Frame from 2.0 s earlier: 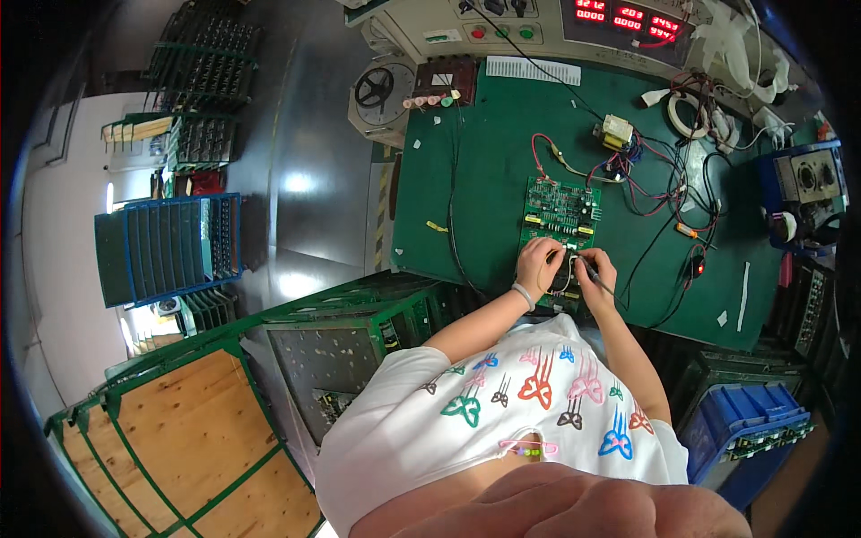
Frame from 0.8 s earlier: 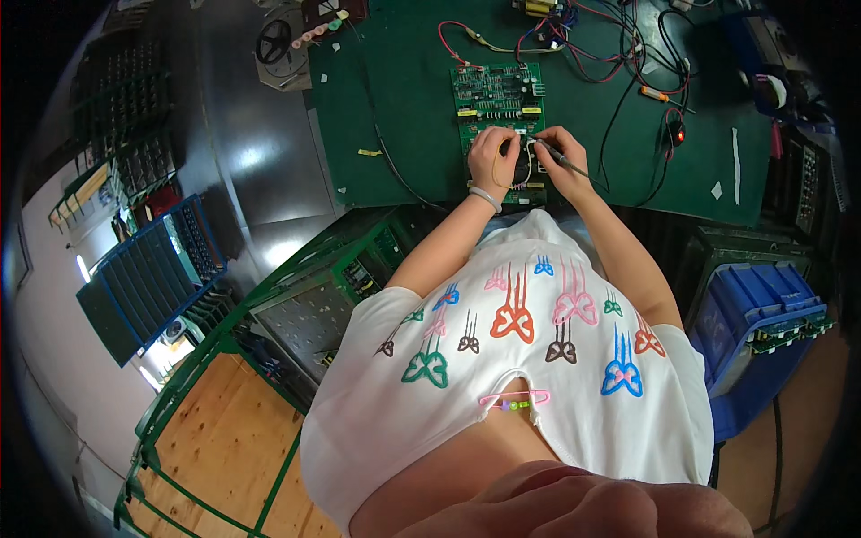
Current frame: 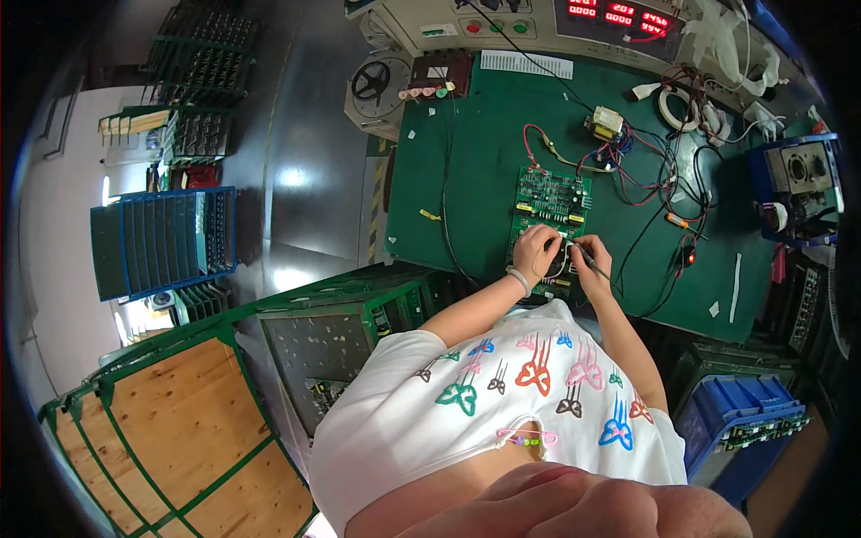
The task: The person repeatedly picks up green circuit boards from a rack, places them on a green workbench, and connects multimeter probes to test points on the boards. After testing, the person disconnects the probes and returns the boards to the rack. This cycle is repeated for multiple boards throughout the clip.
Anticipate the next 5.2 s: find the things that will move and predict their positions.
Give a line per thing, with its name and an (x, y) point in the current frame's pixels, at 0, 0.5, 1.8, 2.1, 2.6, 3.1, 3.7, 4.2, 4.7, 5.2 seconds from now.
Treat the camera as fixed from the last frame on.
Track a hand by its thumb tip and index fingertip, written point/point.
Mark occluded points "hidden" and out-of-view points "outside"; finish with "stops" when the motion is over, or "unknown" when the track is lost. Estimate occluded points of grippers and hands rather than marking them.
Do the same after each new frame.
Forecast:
black test probe: (592, 264) (595, 258) (583, 261) (584, 262) (576, 263) (559, 262) (562, 262) (561, 260) (563, 259) (585, 268)
yellow and white jumper wire: (557, 273) (553, 269) (554, 274) (554, 273) (538, 274) (526, 278) (530, 274) (532, 274) (533, 272) (541, 277)
left hand: (559, 239)/(555, 235) (544, 231)/(540, 228) (555, 239)/(553, 236) (555, 238)/(553, 235) (535, 230)/(532, 228) (529, 234)/(526, 231) (532, 232)/(529, 231) stops
right hand: (576, 247)/(579, 243) (577, 243)/(580, 239) (570, 247)/(574, 244) (570, 247)/(576, 244) (561, 247)/(567, 241) (547, 250)/(550, 240) (548, 248)/(550, 238) (548, 248)/(551, 238) (550, 248)/(553, 237) (571, 252)/(576, 246)

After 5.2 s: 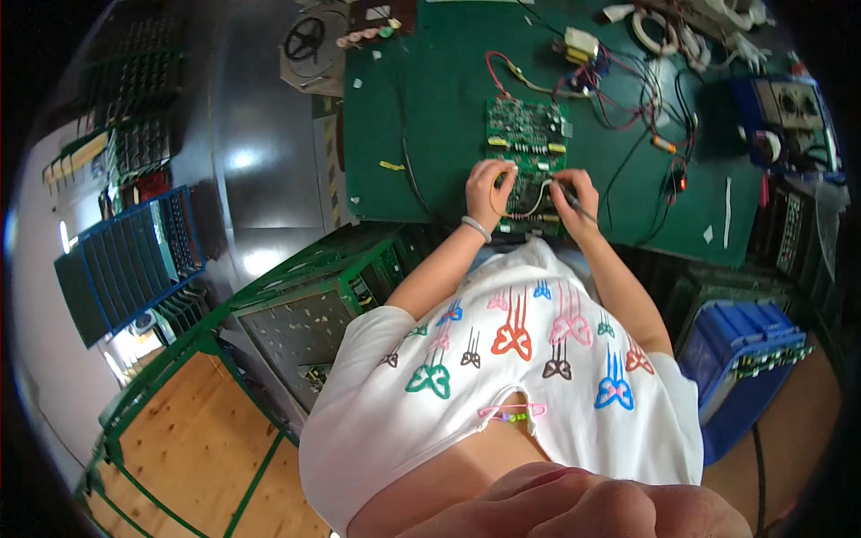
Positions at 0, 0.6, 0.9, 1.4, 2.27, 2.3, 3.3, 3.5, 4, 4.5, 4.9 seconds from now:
black test probe: (572, 200) (571, 193) (572, 195) (573, 196) (576, 194) (577, 195) (575, 192) (579, 193) (578, 193) (578, 191) (627, 177)
yellow and white jumper wire: (525, 215) (536, 214) (539, 215) (538, 212) (543, 211) (542, 211) (547, 216) (552, 209) (546, 214) (545, 213) (602, 165)
left hand: (513, 172)/(510, 168) (531, 170)/(527, 169) (534, 171)/(530, 171) (534, 171)/(531, 170) (534, 168)/(530, 167) (535, 168)/(531, 167) (538, 171)/(534, 172) (539, 171)/(536, 172) (540, 172)/(537, 169) (540, 171)/(537, 168) (587, 210)/(582, 208)
right hand: (554, 185)/(558, 178) (551, 182)/(556, 174) (552, 182)/(556, 175) (552, 180)/(556, 174) (554, 176)/(557, 170) (555, 179)/(559, 174) (555, 181)/(559, 174) (557, 179)/(562, 175) (557, 180)/(560, 174) (557, 177)/(561, 173) (609, 166)/(604, 173)

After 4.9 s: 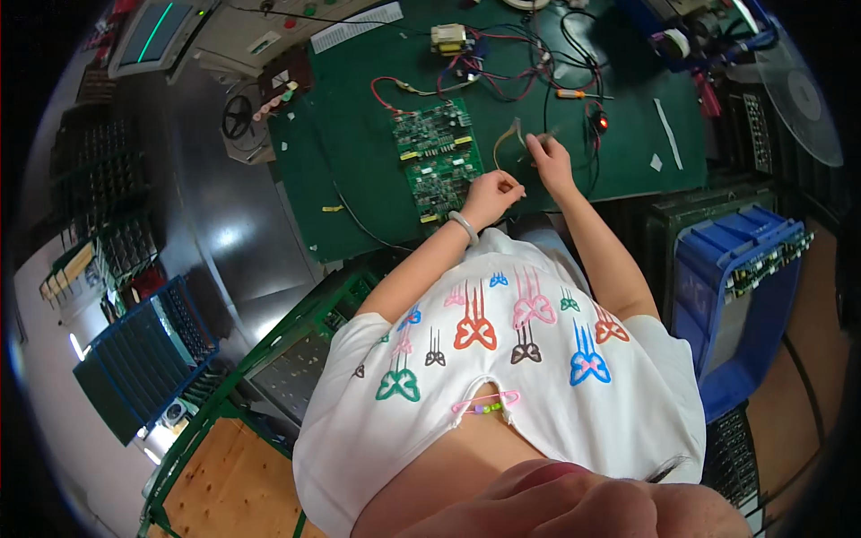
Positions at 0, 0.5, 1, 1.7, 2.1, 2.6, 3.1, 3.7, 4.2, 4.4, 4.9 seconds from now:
black test probe: (542, 140) (557, 128) stops
red test lead with connector: (390, 106) (390, 106) (390, 106) (402, 103) (384, 113) (389, 137) (398, 184) (415, 172) (417, 173) (421, 170) (413, 175)
blue and red test lead with connector: (440, 91) (440, 91) (440, 91) (446, 91) (455, 91) (470, 152) stops
left hand: (520, 186)/(516, 186) (527, 192)/(524, 189) (459, 203)/(462, 197) (419, 108)/(414, 109) (401, 112)/(403, 113) (404, 125)/(402, 126) (423, 186)/(417, 182) (438, 173)/(433, 173) (436, 175)/(431, 174) (439, 175)/(432, 175) (414, 185)/(412, 179)
right hand: (527, 137)/(527, 145) (604, 117)/(611, 117) (592, 118)/(598, 116) (460, 103)/(456, 95) (466, 100)/(466, 94) (479, 164)/(479, 157) (476, 162)/(477, 155) (512, 172)/(513, 163) (520, 178)/(520, 170) stops

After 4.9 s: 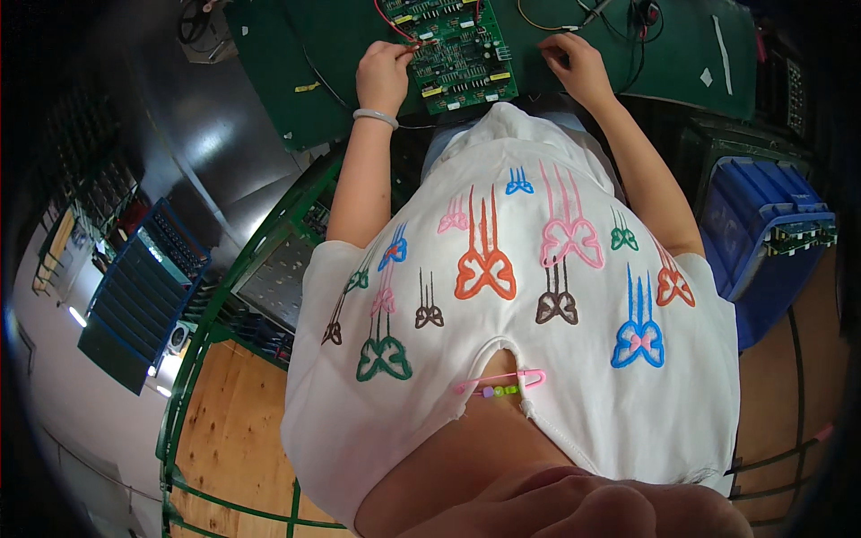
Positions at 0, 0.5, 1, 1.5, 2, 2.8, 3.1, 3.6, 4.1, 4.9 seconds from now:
black test probe: (593, 12) (593, 12) (593, 12) (593, 12) (593, 12) (648, 88) (554, 112) (503, 117) (496, 119) (491, 113)
yellow and white jumper wire: (526, 17) (526, 17) (526, 17) (526, 17) (526, 17) (569, 86) (480, 150) (448, 164) (443, 163) (445, 157)
left hand: (409, 53)/(406, 46) (413, 48)/(409, 46) (430, 49)/(420, 42) (433, 46)/(415, 39) (541, 30)/(535, 36) (509, 35)/(515, 35) (401, 123)/(415, 113) (446, 114)/(439, 110) (449, 109)/(444, 108) (454, 106)/(448, 107)
right hand: (547, 54)/(544, 44) (548, 57)/(544, 48) (550, 55)/(548, 44) (655, 19)/(661, 18) outside (608, 72)/(622, 73) (527, 118)/(520, 104) (481, 121)/(476, 108) stops

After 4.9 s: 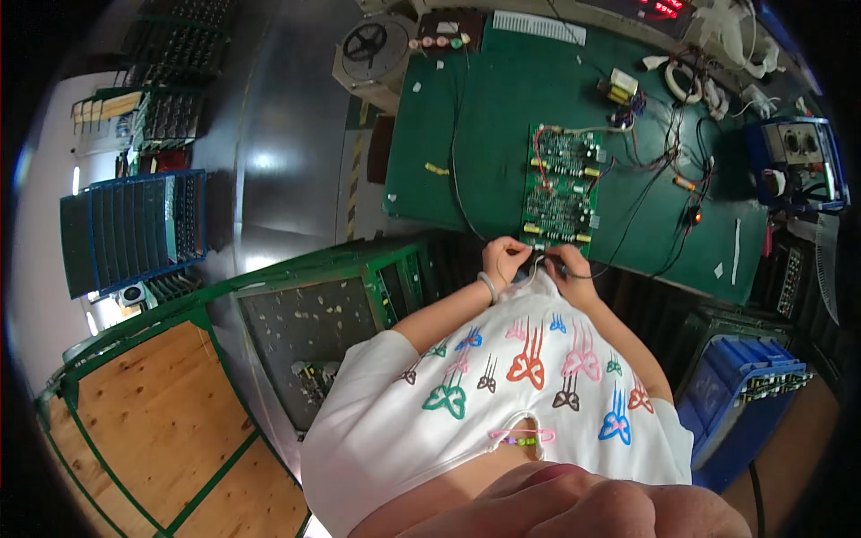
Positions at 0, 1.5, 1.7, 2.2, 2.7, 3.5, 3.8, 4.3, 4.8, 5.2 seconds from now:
black test probe: (558, 265) (569, 269) (568, 267) (568, 268) (585, 268) (593, 272) (591, 271) (592, 272) (595, 271) (602, 274)
yellow and white jumper wire: (518, 284) (523, 289) (523, 288) (526, 284) (542, 286) (552, 298) (550, 301) (551, 293) (554, 293) (557, 302)
left hand: (528, 249)/(522, 248) (529, 249)/(524, 251) (529, 249)/(524, 250) (532, 250)/(524, 251) (539, 253)/(531, 256) (554, 254)/(547, 254) stops
right hand: (549, 263)/(552, 254) (555, 264)/(557, 253) (556, 264)/(558, 253) (556, 264)/(558, 254) (571, 267)/(572, 255) (579, 268)/(579, 257) (578, 268)/(578, 257) (578, 269)/(578, 256) (581, 267)/(580, 255) (587, 268)/(586, 257)

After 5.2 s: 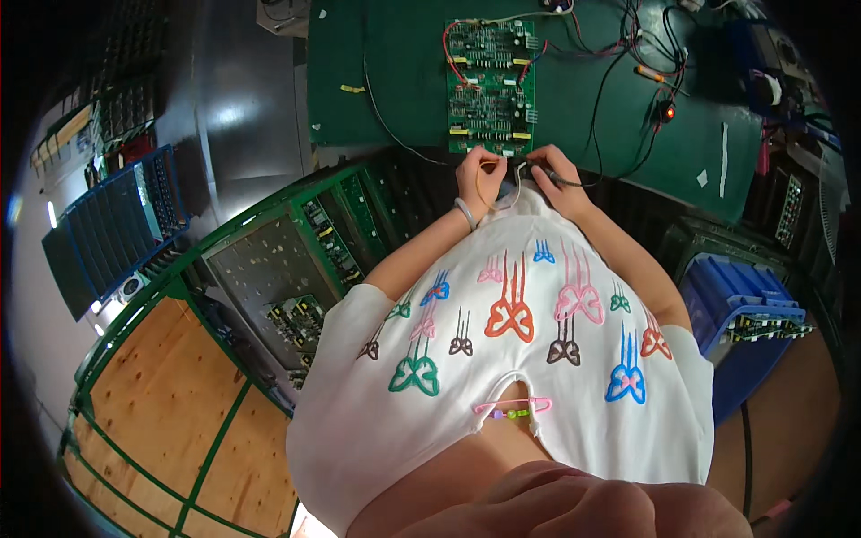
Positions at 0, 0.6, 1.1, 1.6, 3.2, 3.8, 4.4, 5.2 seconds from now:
green circuit board panel: (491, 83) (491, 83) (491, 83) (491, 83) (491, 83) (489, 84) (514, 124) (757, 390)
black test probe: (552, 175) (545, 172) (545, 174) (548, 172) (606, 94) stops
yellow and white jumper wire: (502, 208) (503, 209) (505, 204) (506, 203) (571, 59) stops
red test lead with connector: (464, 79) (464, 79) (464, 79) (464, 79) (451, 68) (410, 54) stops
blue and red test lead with connector: (525, 73) (525, 73) (525, 73) (525, 73) (533, 65) (543, 68) hidden hidden
left hand: (504, 158)/(495, 160) (502, 155)/(493, 157) (505, 157)/(496, 158) (507, 158)/(496, 158) (468, 74)/(460, 76) (444, 119)/(446, 115) (353, 66)/(362, 57) (551, 49)/(557, 43)
right hand: (534, 169)/(533, 157) (530, 170)/(527, 158) (528, 172)/(527, 158) (532, 167)/(532, 155) (532, 86)/(530, 75) (525, 154)/(523, 102) (624, 207)/(559, 154) (765, 388)/(755, 367)

